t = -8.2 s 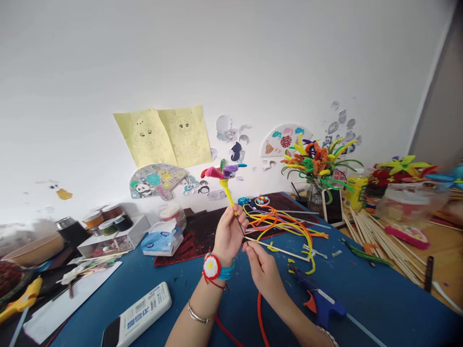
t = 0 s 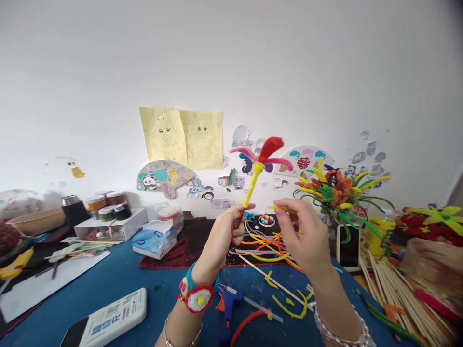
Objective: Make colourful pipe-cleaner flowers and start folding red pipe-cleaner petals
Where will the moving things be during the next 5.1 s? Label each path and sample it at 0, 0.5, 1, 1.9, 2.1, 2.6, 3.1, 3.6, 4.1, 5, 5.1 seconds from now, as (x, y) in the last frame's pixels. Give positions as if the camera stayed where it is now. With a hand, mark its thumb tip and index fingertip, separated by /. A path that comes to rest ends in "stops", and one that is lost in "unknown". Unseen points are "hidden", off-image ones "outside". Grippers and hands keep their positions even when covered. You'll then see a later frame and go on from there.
multicolour pipe-cleaner flower: (258, 168) (271, 169) (274, 168) (264, 175) (272, 173) (267, 173) (293, 186) (305, 195) (280, 178) (270, 172) (262, 170)
long yellow pipe cleaner: (279, 231) (261, 245) (263, 258) (268, 279) (273, 285) (277, 276) (274, 265) (247, 259) (260, 245) (315, 287) (333, 307)
left hand: (242, 211)/(252, 205) (253, 217)/(251, 215) (253, 215)/(252, 219) (254, 223)/(255, 233) (256, 221)/(258, 231) (251, 215)/(251, 230) (259, 219)/(258, 227) (261, 222)/(261, 229) (250, 215)/(250, 221) (264, 223)/(258, 229) (260, 220)/(252, 226)
right hand: (279, 211)/(275, 206) (261, 221)/(255, 219) (260, 220)/(255, 221) (259, 224)/(258, 223) (261, 222)/(254, 220) (259, 221)/(250, 213) (268, 216)/(261, 211) (289, 208)/(285, 205) (255, 221)/(248, 219) (271, 222)/(263, 222) (271, 222)/(262, 221)

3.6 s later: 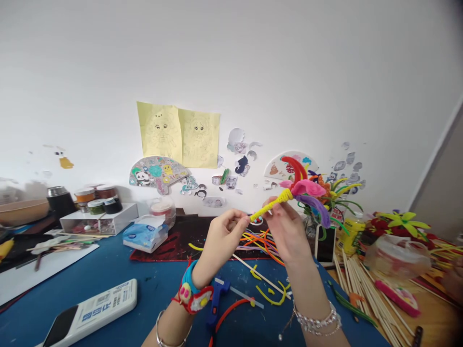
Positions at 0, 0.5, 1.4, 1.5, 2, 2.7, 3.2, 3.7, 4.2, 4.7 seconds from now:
multicolour pipe-cleaner flower: (287, 195) (267, 180) (260, 174) (253, 172) (229, 180) (237, 195) (202, 188) (190, 180) (281, 178) (341, 153)
long yellow pipe cleaner: (235, 248) (247, 237) (290, 271) (302, 285) (294, 267) (292, 265) (288, 276) (261, 265) (275, 257) (301, 264)
left hand: (249, 217)/(249, 223) (240, 210)/(240, 216) (252, 218)/(247, 222) (249, 215)/(242, 220) (249, 212)/(243, 217) (250, 214)/(247, 217) (218, 202)/(222, 199) (218, 203)/(225, 192) (249, 224)/(254, 221) (248, 223)/(253, 227)
right hand: (273, 205)/(270, 203) (244, 216)/(239, 214) (258, 218)/(251, 217) (258, 217)/(250, 216) (261, 215)/(252, 213) (263, 214)/(254, 213) (239, 236)/(236, 241) (230, 239)/(246, 256) (278, 202)/(269, 210) (324, 203)/(311, 215)

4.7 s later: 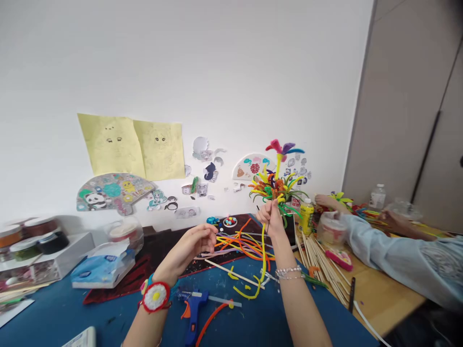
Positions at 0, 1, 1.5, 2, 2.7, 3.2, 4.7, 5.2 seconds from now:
multicolour pipe-cleaner flower: (280, 156) (298, 155) (264, 165) (226, 216) (222, 221) (218, 222) (212, 223) (218, 250)
long yellow pipe cleaner: (264, 255) (271, 245) (265, 254) (265, 257) (264, 260) (266, 258) (258, 206) (269, 212)
left hand: (212, 230)/(217, 232) (213, 231)/(217, 227) (210, 227)/(214, 223) (214, 226)/(222, 222) (221, 232)/(229, 240) (217, 229)/(218, 243) (202, 240)/(208, 236) (210, 261)/(199, 258)
right hand: (275, 199)/(267, 210) (277, 199)/(270, 210) (255, 208)/(249, 209) unknown

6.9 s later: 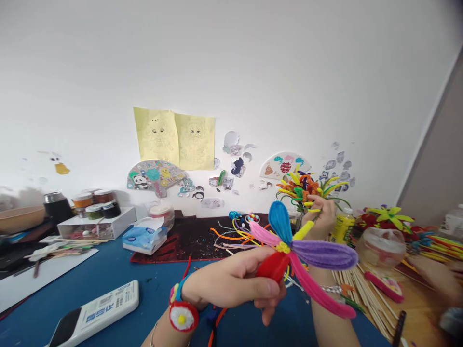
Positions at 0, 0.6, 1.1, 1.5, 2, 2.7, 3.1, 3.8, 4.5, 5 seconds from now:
multicolour pipe-cleaner flower: (285, 247) (282, 244) (279, 242) (290, 250) (253, 228) (196, 196) (195, 195) (211, 199) (197, 197) (211, 199)
blue hot glue gun: (212, 316) (212, 316) (212, 316) (212, 316) (212, 316) (212, 316) (202, 283) (215, 285) (207, 287) (208, 288)
left hand: (286, 291)/(279, 287) (278, 266)/(279, 287) (268, 244)/(274, 273) (281, 271)/(280, 272) (249, 232)/(246, 245) (194, 200)/(197, 211) (194, 200)/(196, 212) (209, 204)/(209, 217) (196, 201)/(197, 214) (210, 204)/(210, 216)

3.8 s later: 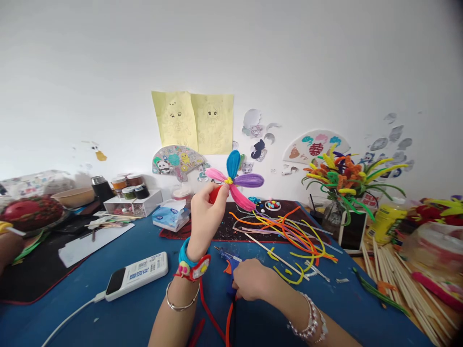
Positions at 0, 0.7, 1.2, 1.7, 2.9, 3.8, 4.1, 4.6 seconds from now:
multicolour pipe-cleaner flower: (229, 181) (215, 179) (229, 181) (284, 199) (304, 190) (302, 191) (293, 191) (284, 193)
blue hot glue gun: (234, 266) (226, 267) (227, 268) hidden (240, 275) hidden hidden hidden
left hand: (227, 186)/(227, 199) (213, 182)/(215, 196) (228, 186)/(229, 199) (265, 210)/(258, 199) (292, 226)/(288, 225) (284, 230)/(301, 222) (277, 220)/(290, 206) (275, 217)/(281, 216)
right hand: (241, 297)/(240, 293) (238, 292)/(236, 289) (233, 261)/(225, 258) (275, 211)/(270, 201) (303, 199)/(291, 200) (299, 208)/(287, 209) (288, 209)/(287, 225) (284, 207)/(274, 210)

